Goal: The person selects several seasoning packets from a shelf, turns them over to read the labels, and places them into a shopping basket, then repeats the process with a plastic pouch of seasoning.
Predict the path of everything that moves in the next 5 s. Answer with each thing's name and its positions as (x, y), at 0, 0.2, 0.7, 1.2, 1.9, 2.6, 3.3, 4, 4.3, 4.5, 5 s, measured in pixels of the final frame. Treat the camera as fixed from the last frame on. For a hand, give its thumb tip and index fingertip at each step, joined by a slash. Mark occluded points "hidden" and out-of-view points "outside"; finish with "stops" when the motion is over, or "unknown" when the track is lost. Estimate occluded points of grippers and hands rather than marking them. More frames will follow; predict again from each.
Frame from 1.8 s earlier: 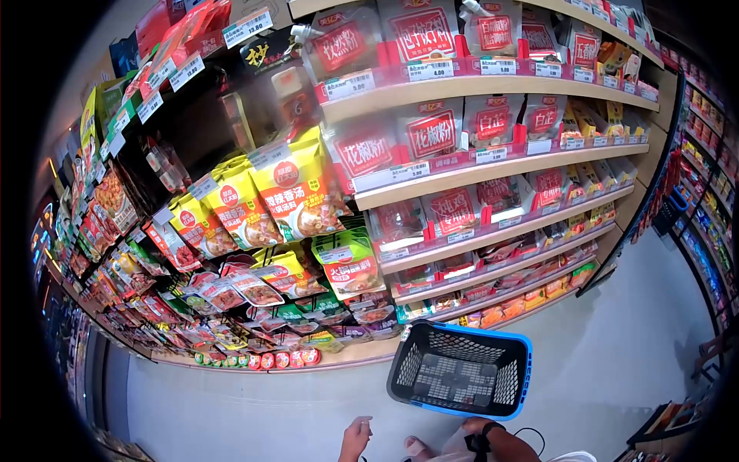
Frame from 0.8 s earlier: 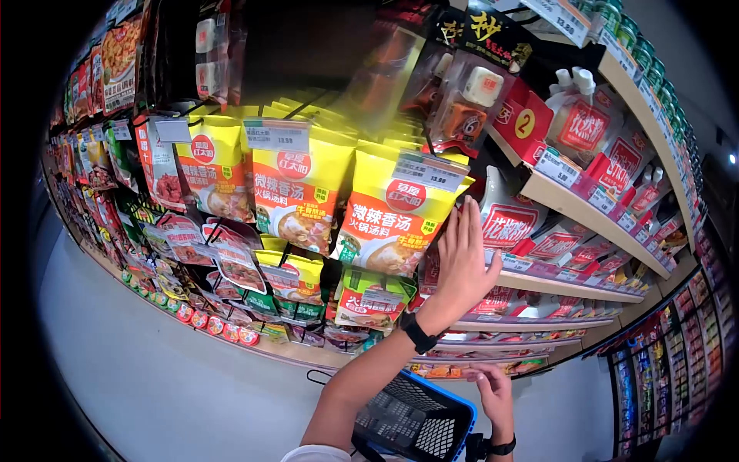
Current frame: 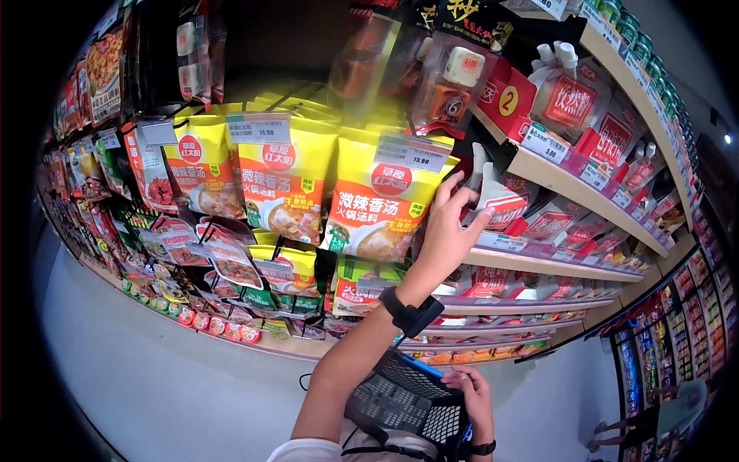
red and white pepper powder packet: (499, 206) (498, 202) (504, 224) (510, 214) (526, 217) (525, 188) (489, 320) (544, 309) (547, 313) (542, 313) (537, 312)
left hand: (488, 212)/(473, 204) (496, 201)/(477, 177) (492, 242)/(509, 234) (498, 235)/(493, 214) (516, 229)/(517, 226) (521, 180)/(507, 162) (471, 339)/(487, 317) (548, 376)/(544, 361) (551, 375)/(546, 363) (551, 377)/(548, 368) (539, 374)/(535, 373)
right hand: (463, 375)/(454, 369) (472, 374)/(464, 366) (490, 381)/(481, 375) (493, 383)/(484, 378) (496, 383)/(488, 376) (537, 314)/(537, 294) (550, 345)/(543, 354) (578, 365)/(566, 351) (562, 380)/(559, 353) (556, 372)/(551, 351) (554, 368)/(553, 354)

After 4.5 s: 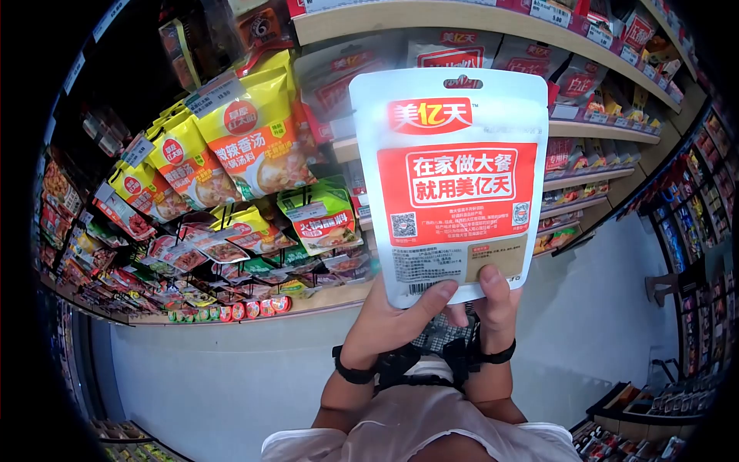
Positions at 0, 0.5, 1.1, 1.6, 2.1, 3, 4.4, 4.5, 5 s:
red and white pepper powder packet: (453, 185) (446, 185) (441, 189) (465, 207) (645, 251) (610, 235) (556, 217) (548, 212) (544, 201)
left hand: (453, 284)/(457, 268) (445, 279)/(447, 277) (453, 276)/(456, 261) (430, 279)/(408, 250) (600, 111)/(534, 149) (536, 99)/(473, 100) (336, 169)/(319, 170) (336, 173)/(318, 172) (359, 209)/(346, 193)
right hand: (483, 274)/(476, 239) (471, 267)/(472, 244) (469, 250)/(464, 239) (527, 275)/(497, 258) (640, 311)/(618, 287) (622, 293)/(594, 282) (584, 259)/(555, 245) (574, 254)/(544, 245) (556, 247)/(533, 242)

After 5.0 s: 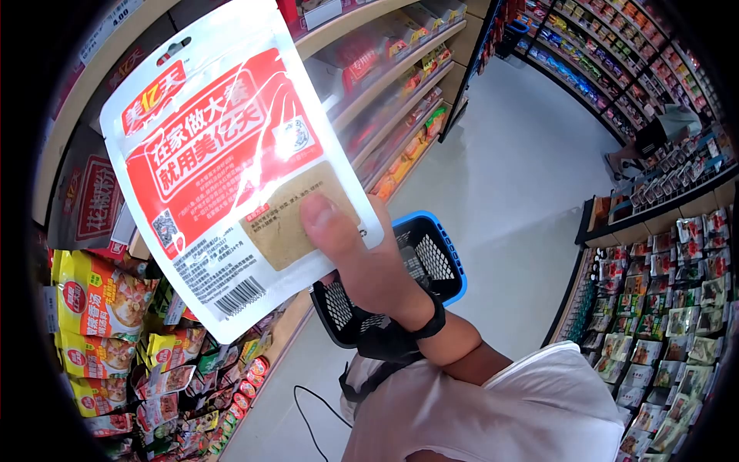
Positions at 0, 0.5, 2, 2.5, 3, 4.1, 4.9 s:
red and white pepper powder packet: (237, 167) (245, 153) (187, 196) (166, 272) (186, 291) (282, 345) (482, 411)
right hand: (304, 210)/(278, 226) (304, 200)/(276, 211) (279, 220)/(256, 196) (271, 327)/(250, 266) (273, 329)/(261, 311) (305, 387)/(299, 377) (522, 411)/(497, 410)

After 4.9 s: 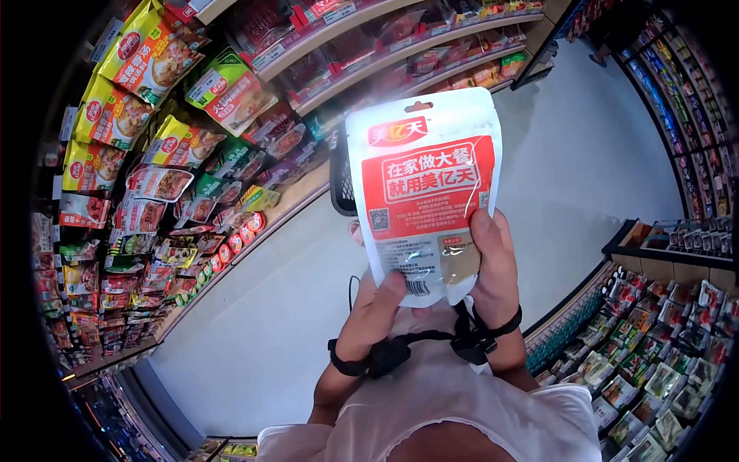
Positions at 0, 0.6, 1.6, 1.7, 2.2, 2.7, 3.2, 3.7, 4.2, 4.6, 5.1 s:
red and white pepper powder packet: (425, 194) (448, 203) (384, 170) (369, 161) (318, 132) (345, 103) (388, 152) (403, 189) (378, 160) (371, 162) (371, 162)
left hand: (395, 278)/(418, 256) (476, 323)/(468, 296) (326, 234)/(331, 214) (285, 214)/(297, 201) (215, 161)/(229, 147) (274, 83)/(282, 79) (354, 100)/(360, 90) (375, 164)/(370, 162) (371, 136)/(372, 132) (269, 58)/(275, 57) (252, 9)/(253, 9)
right hand: (481, 212)/(446, 196) (537, 293)/(514, 279) (356, 224)/(362, 187) (311, 197)/(316, 169) (221, 127)/(232, 119) (298, 53)/(303, 50) (407, 70)/(409, 63) (397, 152)/(402, 154) (367, 144)/(365, 144) (410, 165)/(409, 169) (468, 208)/(465, 211)

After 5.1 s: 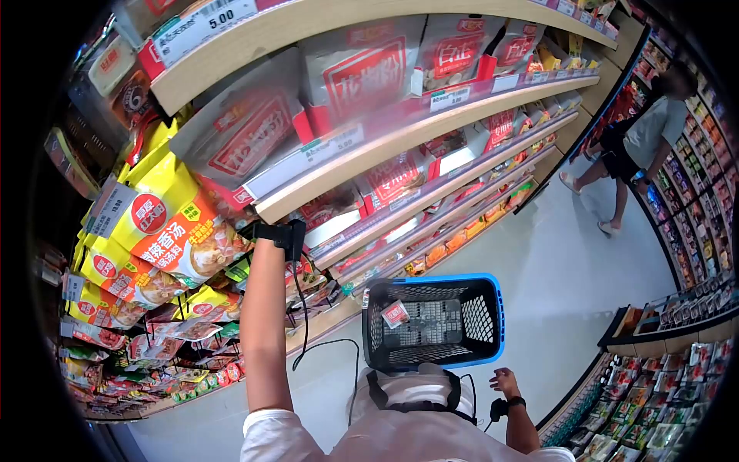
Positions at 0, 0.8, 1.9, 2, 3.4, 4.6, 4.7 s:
red and white pepper powder packet: (245, 133) (252, 130) (324, 306) (360, 267) (422, 250) (432, 351) (430, 347)
left hand: (311, 181)/(308, 173) (215, 154)/(208, 153) (309, 304)/(403, 235) (312, 315)/(373, 245) (415, 337)/(401, 275) (416, 351)/(409, 350) (420, 359)/(416, 356)
right hand: (498, 371)/(494, 372) (493, 337)/(490, 338) (390, 381)/(375, 364) (406, 358)/(398, 343) (507, 330)/(491, 302) (450, 333)/(452, 335) (443, 332)/(446, 334)

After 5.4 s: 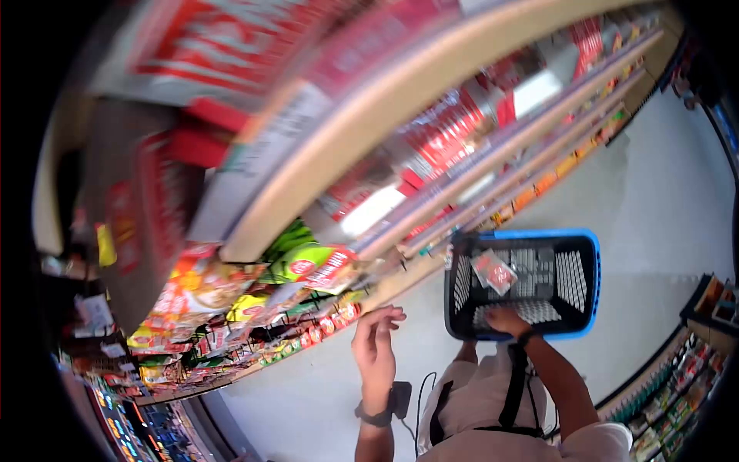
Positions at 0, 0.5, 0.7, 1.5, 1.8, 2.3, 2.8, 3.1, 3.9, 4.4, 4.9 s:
red and white pepper powder packet: (139, 208) (123, 209) (87, 249) (259, 438) (257, 427) (256, 445) (267, 438) (464, 409) (514, 291) (497, 291) (491, 391)
red and white pepper powder pouch: hidden hidden hidden (161, 194) (161, 194) (161, 194) (161, 194) (161, 194) (161, 194) (161, 194) (172, 377)
left hand: (384, 321)/(391, 311) (117, 283)/(109, 270) (81, 304)/(66, 281) outside/(276, 372) (250, 437)/(296, 438) (256, 454)/outside (275, 448)/(381, 452) (469, 437)/(444, 324) (471, 344)/(468, 332) (189, 354)/(141, 347) unknown
right hand: (486, 316)/(489, 317) (529, 298)/(529, 294) (504, 318)/(507, 305) outside outside outside outside outside (530, 288)/(528, 284) (503, 291)/(499, 289) (518, 329)/(510, 299)

